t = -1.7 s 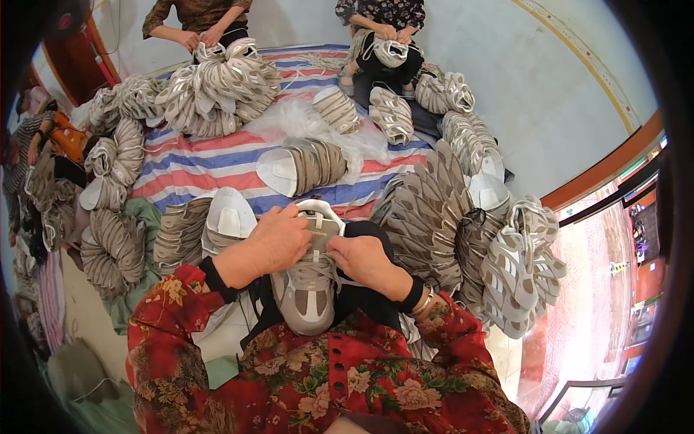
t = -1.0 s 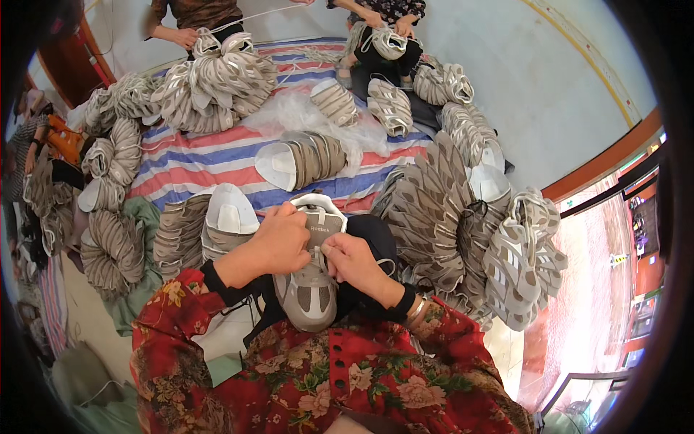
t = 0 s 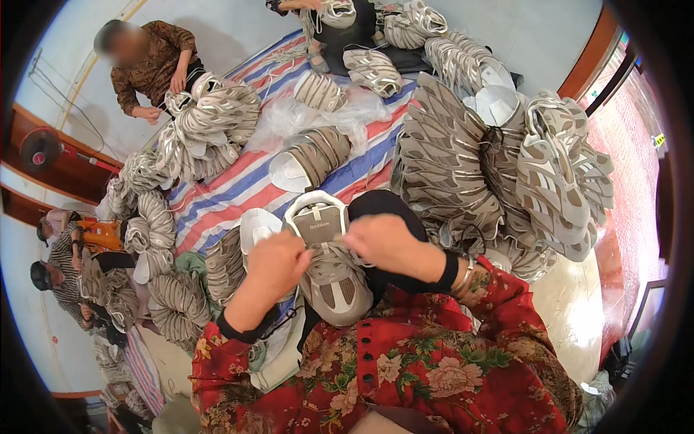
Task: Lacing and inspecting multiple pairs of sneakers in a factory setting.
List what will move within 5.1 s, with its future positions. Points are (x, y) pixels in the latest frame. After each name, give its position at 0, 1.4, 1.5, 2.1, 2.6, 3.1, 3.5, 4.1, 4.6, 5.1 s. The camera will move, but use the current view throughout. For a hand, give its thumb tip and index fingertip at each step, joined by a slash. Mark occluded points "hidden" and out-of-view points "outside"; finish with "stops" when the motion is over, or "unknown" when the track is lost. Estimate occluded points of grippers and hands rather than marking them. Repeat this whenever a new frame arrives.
left hand: (309, 252)/(296, 254) (208, 246)/(220, 245) (273, 258)/(276, 253) (290, 267)/(285, 264) (303, 233)/(300, 230) (298, 270)/(293, 267) (263, 243)/(267, 236) (253, 242)/(251, 229) (304, 257)/(296, 246) (305, 264)/(295, 259)
right hand: (345, 238)/(350, 233) (423, 194)/(424, 203) (382, 232)/(383, 228) (367, 231)/(363, 219) (362, 233)/(365, 228) (407, 201)/(404, 195) (356, 258)/(358, 254) (355, 236)/(353, 226) (348, 257)/(344, 246) (352, 255)/(353, 250)

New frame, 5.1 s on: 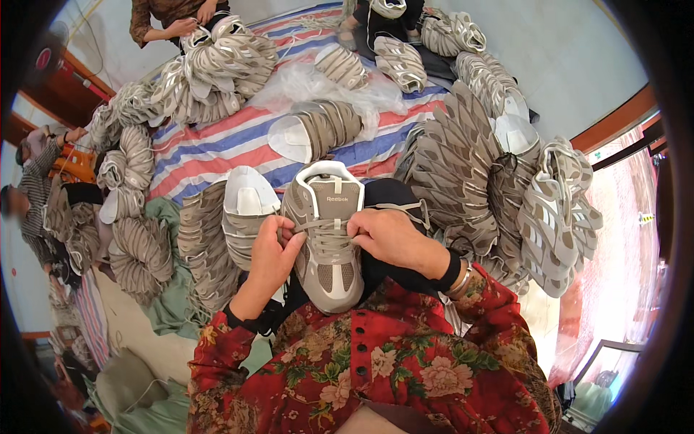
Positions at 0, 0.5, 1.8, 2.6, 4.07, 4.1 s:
taupe shoelace: (329, 234) (329, 234) (312, 248) (335, 233) stops
left hand: (300, 237)/(290, 228) (291, 227)/(286, 224) (298, 211)/(307, 202) (313, 235)/(315, 227) (322, 219)/(318, 212) (323, 217)/(318, 210)
right hand: (356, 237)/(358, 233) (361, 235)/(359, 228) (309, 233)/(312, 226) (364, 231)/(356, 210) (334, 205)/(342, 207) (340, 205)/(349, 206)

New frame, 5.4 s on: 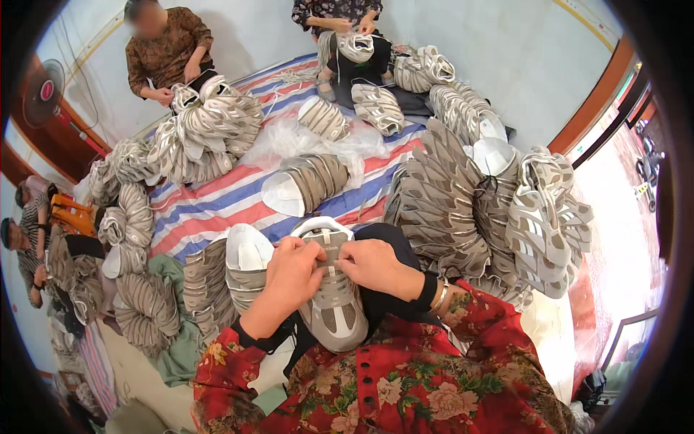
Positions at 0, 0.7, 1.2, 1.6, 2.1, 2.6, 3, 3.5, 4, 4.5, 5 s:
left hand: (320, 270)/(320, 259) (320, 273)/(320, 266) (318, 271)/(314, 266) (318, 274)/(316, 270) (307, 285)/(308, 283) (245, 273)/(253, 266) (166, 299)/(164, 288) (304, 266)/(307, 259) (295, 280)/(294, 283) (307, 272)/(300, 272) (297, 283)/(302, 268)
right hand: (348, 262)/(345, 259) (353, 306)/(347, 272) (349, 277)/(343, 269) (357, 301)/(342, 278) (362, 302)/(339, 273) (405, 300)/(394, 296) (569, 217)/(564, 207) (363, 247)/(364, 247) (358, 265)/(357, 261) (362, 262)/(356, 255) (356, 267)/(356, 261)

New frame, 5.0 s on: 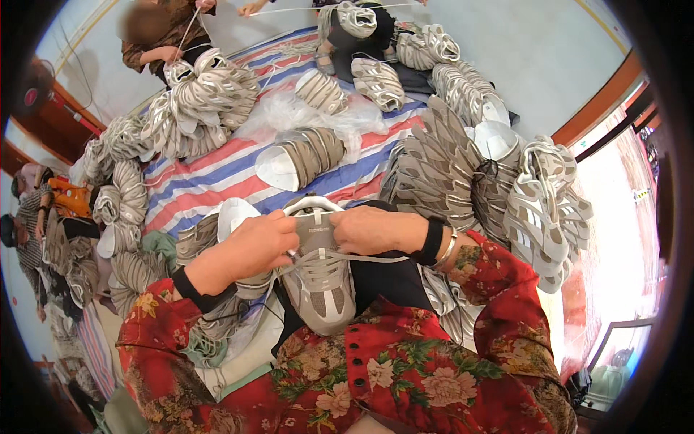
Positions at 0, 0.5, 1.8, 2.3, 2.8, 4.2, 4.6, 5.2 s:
taupe shoelace: (321, 264) (335, 254) (318, 264) (318, 270) (322, 260) (321, 251) (316, 259) (319, 259)
left hand: (287, 264)/(293, 249) (330, 256)/(331, 247) (282, 257)/(287, 243) (282, 260)/(284, 247) (310, 258)/(302, 251) (142, 248)/(146, 248) (215, 242)/(223, 241) (283, 258)/(287, 258)
right hand: (348, 249)/(349, 242) (341, 161)/(337, 169) (303, 247)/(300, 246) (307, 254)/(304, 251) (340, 212)/(339, 218) (470, 184)/(464, 181) (356, 237)/(356, 235) (352, 245)/(350, 241)

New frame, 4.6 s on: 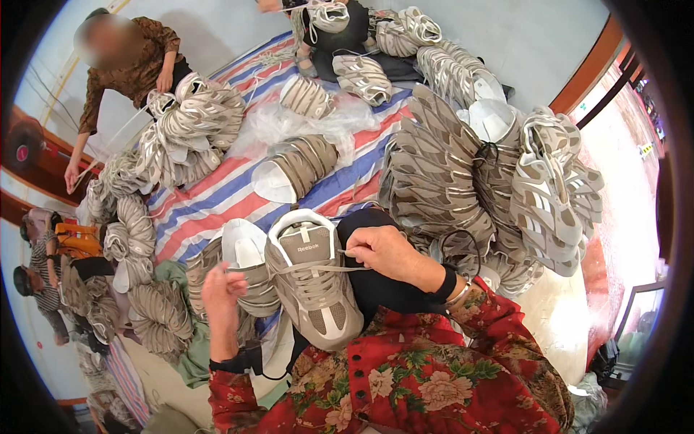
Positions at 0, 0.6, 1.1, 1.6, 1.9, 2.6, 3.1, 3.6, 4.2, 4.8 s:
taupe shoelace: (316, 276) (317, 276) (316, 277) (317, 277) (318, 281) (307, 280) (301, 288) (314, 268) (313, 274) (316, 276)
left hand: (216, 271)/(225, 268) (281, 280)/(286, 278) (284, 269)/(277, 273) (295, 262)/(285, 262) (278, 279)/(286, 262) (234, 203)/(236, 209) (262, 245)/(284, 249) (215, 254)/(229, 253) (217, 257)/(224, 252) (291, 274)/(280, 265)
right hand: (352, 249)/(352, 247) (350, 258)/(347, 254) (350, 255)/(348, 249) (353, 254)/(345, 247) (347, 253)/(340, 249) (255, 202)/(260, 211) (310, 247)/(292, 253) (368, 209)/(368, 211) (347, 246)/(348, 241) (343, 245)/(339, 238)

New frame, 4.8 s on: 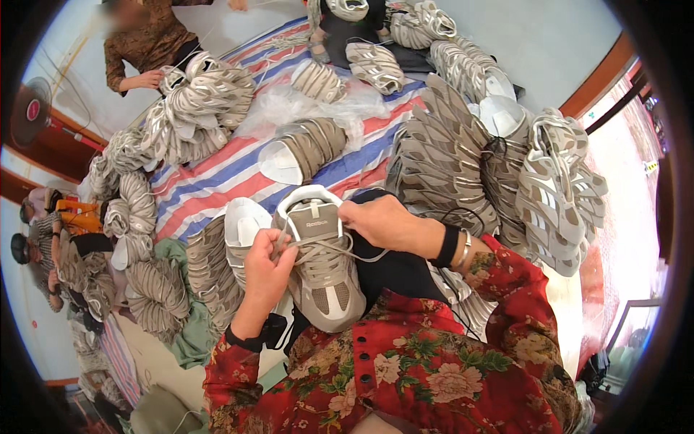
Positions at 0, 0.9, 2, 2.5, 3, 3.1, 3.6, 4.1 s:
taupe and white sneaker upper: (322, 260) (324, 258) (324, 263) (331, 265) (338, 259) (339, 261) (349, 256) (330, 270)
taupe shoelace: (322, 255) (326, 254) (327, 253) (323, 252) (325, 246) (326, 248) (334, 241) (328, 253)
left hand: (296, 251)/(286, 242) (274, 238)/(282, 236) (300, 228)/(308, 232) (291, 230)/(298, 236) (287, 224)/(291, 234) (286, 225)/(288, 236) (299, 228)/(297, 222) (297, 228)/(298, 239)
right hand: (351, 225)/(348, 218) (359, 132)/(366, 133) (371, 252)/(366, 262) unknown

